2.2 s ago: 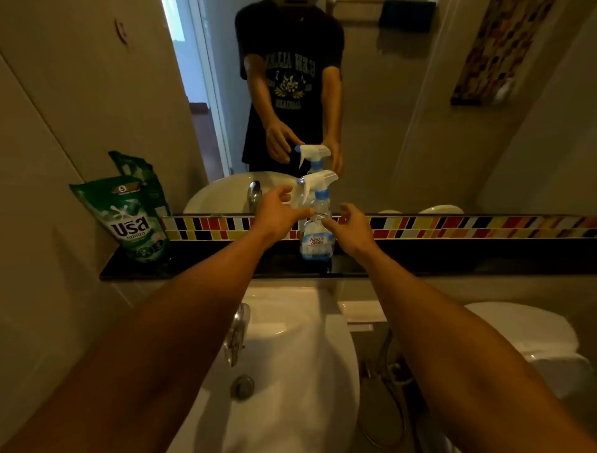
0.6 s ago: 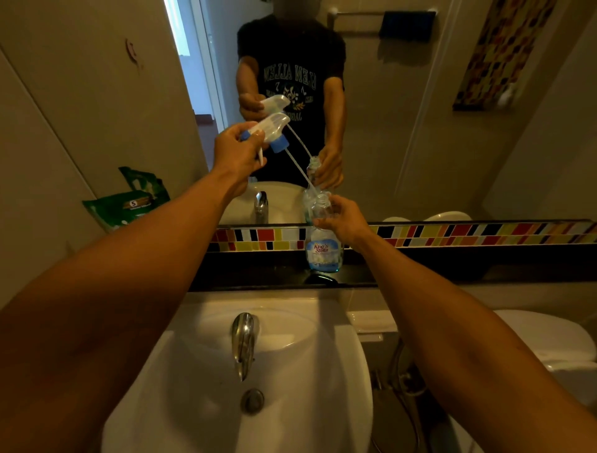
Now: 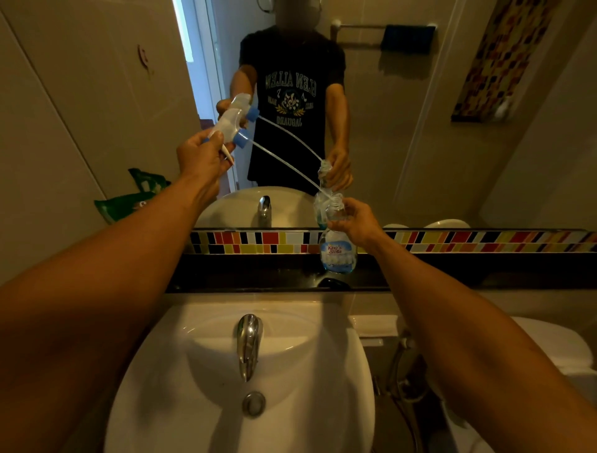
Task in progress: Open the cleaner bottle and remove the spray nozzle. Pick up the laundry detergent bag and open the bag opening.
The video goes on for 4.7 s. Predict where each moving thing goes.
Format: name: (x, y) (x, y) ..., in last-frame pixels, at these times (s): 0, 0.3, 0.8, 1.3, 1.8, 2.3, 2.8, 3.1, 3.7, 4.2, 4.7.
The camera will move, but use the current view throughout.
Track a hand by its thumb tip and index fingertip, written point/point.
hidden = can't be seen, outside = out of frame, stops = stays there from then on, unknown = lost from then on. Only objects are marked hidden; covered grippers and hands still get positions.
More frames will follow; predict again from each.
clear cleaner bottle with blue label: (337, 237) (334, 235) (324, 237) (296, 245) stops
white and blue spray nozzle with tube: (229, 129) (216, 154) (221, 217) (240, 253) (244, 264) stops
green laundry detergent pouch: (126, 207) (126, 207) (126, 207) (126, 207) (126, 207) (126, 207) (126, 207) (126, 207) (132, 231) (129, 230) (162, 221)
left hand: (224, 135)/(225, 132) (210, 160)/(212, 158) (216, 222)/(216, 223) (235, 259)/(235, 261) (238, 270)/(235, 271) (236, 271)/(230, 265) (185, 265)/(176, 261) (147, 260)/(140, 247) (114, 245)/(113, 233) (121, 239)/(125, 236) (151, 220)/(155, 220)
right hand: (330, 227)/(333, 205) (329, 223)/(334, 203) (322, 223)/(326, 207) (293, 234)/(295, 217) (292, 244)/(293, 224) (299, 252)/(311, 232) (251, 262)/(251, 247) (211, 254)/(211, 236) (167, 233)/(170, 222) (173, 228)/(168, 231) (213, 222)/(210, 222)

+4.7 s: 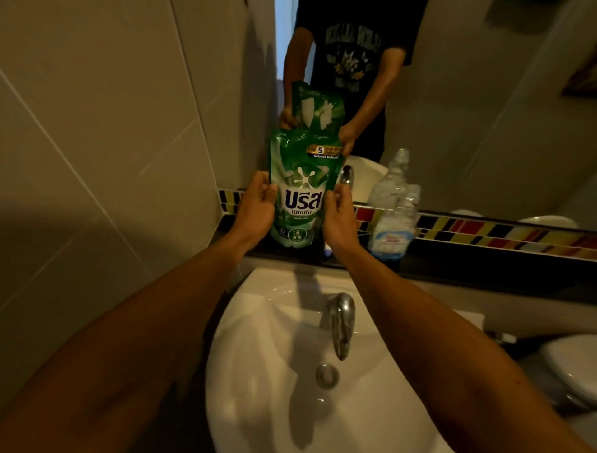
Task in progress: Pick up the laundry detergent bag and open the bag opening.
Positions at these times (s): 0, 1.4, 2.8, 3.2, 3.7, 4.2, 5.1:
green laundry detergent pouch: (303, 190) (386, 211) (379, 206) (379, 204) (379, 201) stops
left hand: (274, 185)/(281, 185) (360, 193)/(365, 192) (363, 181)/(370, 157) (364, 176)/(373, 154) (367, 172)/(375, 150) (368, 171)/(376, 149) (365, 168)/(373, 145)
right hand: (331, 193)/(326, 193) (387, 239)/(424, 202) (375, 229)/(413, 206) (378, 226)/(415, 205) (377, 223)/(413, 204) (374, 223)/(412, 203) (375, 220)/(409, 199)

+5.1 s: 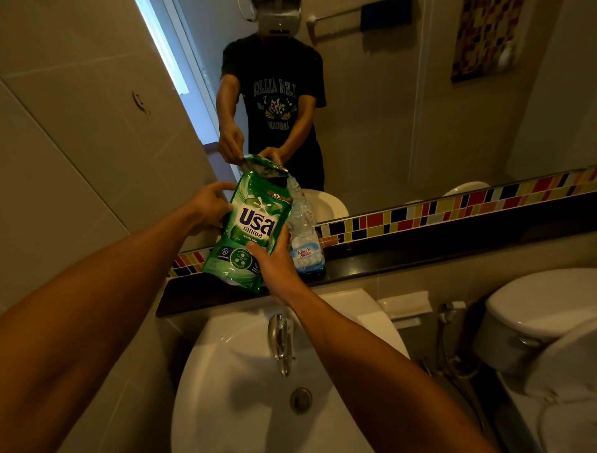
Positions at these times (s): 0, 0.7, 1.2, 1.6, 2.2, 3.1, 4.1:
right hand: (248, 246)/(280, 219) (243, 244)/(273, 217) (240, 243)/(271, 217) (242, 243)/(273, 217) (241, 241)/(271, 216) (238, 240)/(273, 214) (238, 237)/(272, 213)

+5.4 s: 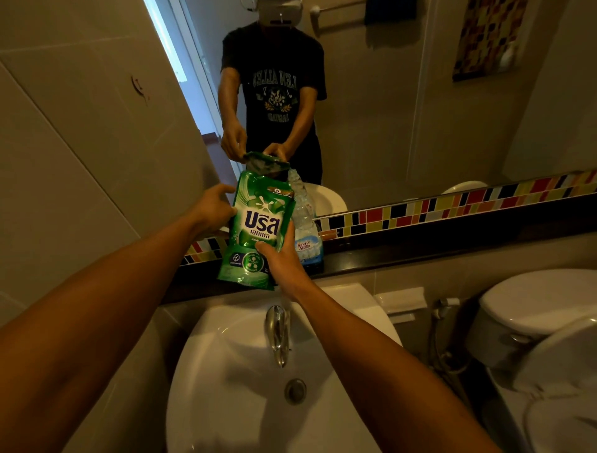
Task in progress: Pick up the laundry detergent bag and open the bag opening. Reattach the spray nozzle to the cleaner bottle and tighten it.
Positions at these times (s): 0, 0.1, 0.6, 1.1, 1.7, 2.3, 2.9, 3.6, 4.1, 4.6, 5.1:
clear cleaner bottle with blue label: (308, 236) (308, 236) (308, 236) (308, 236) (308, 236) (308, 236) (308, 236) (302, 237) (307, 237) (322, 246) (327, 266)
white and blue spray nozzle with tube: hidden hidden hidden hidden (260, 262) (260, 262) (260, 262) (263, 260) (247, 255) (202, 224) (172, 193)
green laundry detergent pouch: (260, 228) (262, 231) (267, 236) (231, 242) (159, 248) (153, 250) stops
left hand: (234, 212)/(235, 192) (235, 219)/(236, 204) (245, 237)/(248, 232) (210, 245)/(212, 240) (143, 260)/(139, 256) (146, 273)/(135, 267) (240, 262)/(229, 257) (269, 264)/(257, 258) (253, 257)/(246, 255) (209, 225)/(198, 219) (179, 193)/(168, 183)
right hand: (257, 245)/(286, 217) (258, 249)/(289, 220) (296, 234)/(290, 227) (262, 241)/(258, 242) (194, 243)/(187, 243) (197, 256)/(198, 248) (278, 249)/(287, 243) (292, 228)/(299, 213) (297, 226)/(298, 212) (302, 227)/(305, 215) (297, 246)/(302, 232)

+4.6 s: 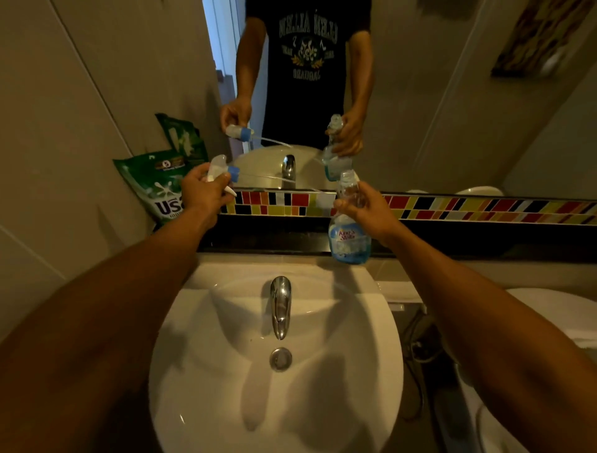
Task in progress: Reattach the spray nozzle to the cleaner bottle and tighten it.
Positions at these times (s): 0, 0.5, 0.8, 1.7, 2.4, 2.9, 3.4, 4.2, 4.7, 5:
clear cleaner bottle with blue label: (349, 225) (350, 247) (348, 248) (315, 245) (311, 252) (312, 248) (308, 243) (313, 238) (309, 239) (308, 240)
white and blue spray nozzle with tube: (221, 172) (200, 128) (191, 128) (270, 151) (277, 173) (283, 159) (285, 150) (293, 147) (288, 148) (285, 149)
left hand: (229, 175)/(216, 166) (208, 130)/(194, 114) (200, 132)/(186, 111) (272, 169)/(271, 131) (279, 189)/(280, 152) (297, 174)/(290, 139) (299, 173)/(290, 131) (295, 170)/(299, 127) (298, 168)/(292, 130) (292, 167)/(288, 131)
right hand: (336, 200)/(341, 187) (328, 221)/(334, 206) (325, 223)/(330, 211) (284, 218)/(291, 207) (278, 223)/(284, 209) (282, 213)/(287, 199) (280, 205)/(285, 193) (287, 201)/(291, 186) (281, 203)/(286, 189) (280, 204)/(285, 191)

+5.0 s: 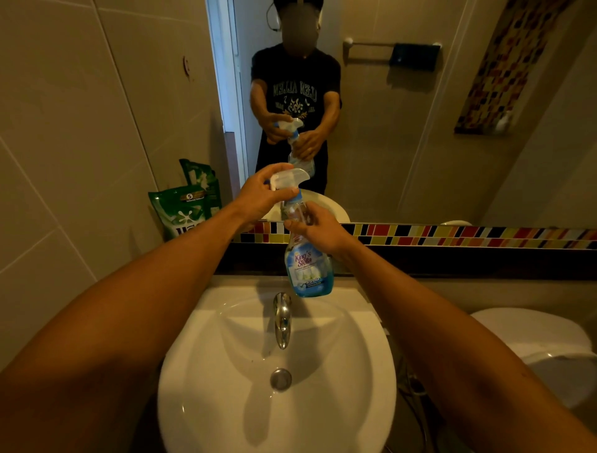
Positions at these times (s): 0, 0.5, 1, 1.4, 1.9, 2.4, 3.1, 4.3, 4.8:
clear cleaner bottle with blue label: (307, 253) (306, 253) (304, 252) (303, 251) (303, 251) (300, 249) (303, 253) (356, 233) (363, 235)
white and blue spray nozzle with tube: (290, 179) (292, 179) (290, 178) (291, 177) (291, 179) (285, 178) (290, 181) (361, 194) (365, 195)
left hand: (296, 192)/(292, 168) (296, 193)/(293, 166) (299, 189)/(291, 166) (300, 189)/(290, 165) (297, 190)/(290, 167) (295, 190)/(285, 168) (297, 192)/(292, 171) (351, 240)/(344, 224) (358, 240)/(350, 228)
right hand: (286, 220)/(289, 212) (287, 219)/(289, 211) (286, 216)/(288, 209) (284, 216)/(287, 208) (284, 217)/(288, 211) (281, 216)/(285, 212) (288, 221)/(288, 215) (355, 218)/(357, 204) (362, 222)/(365, 208)

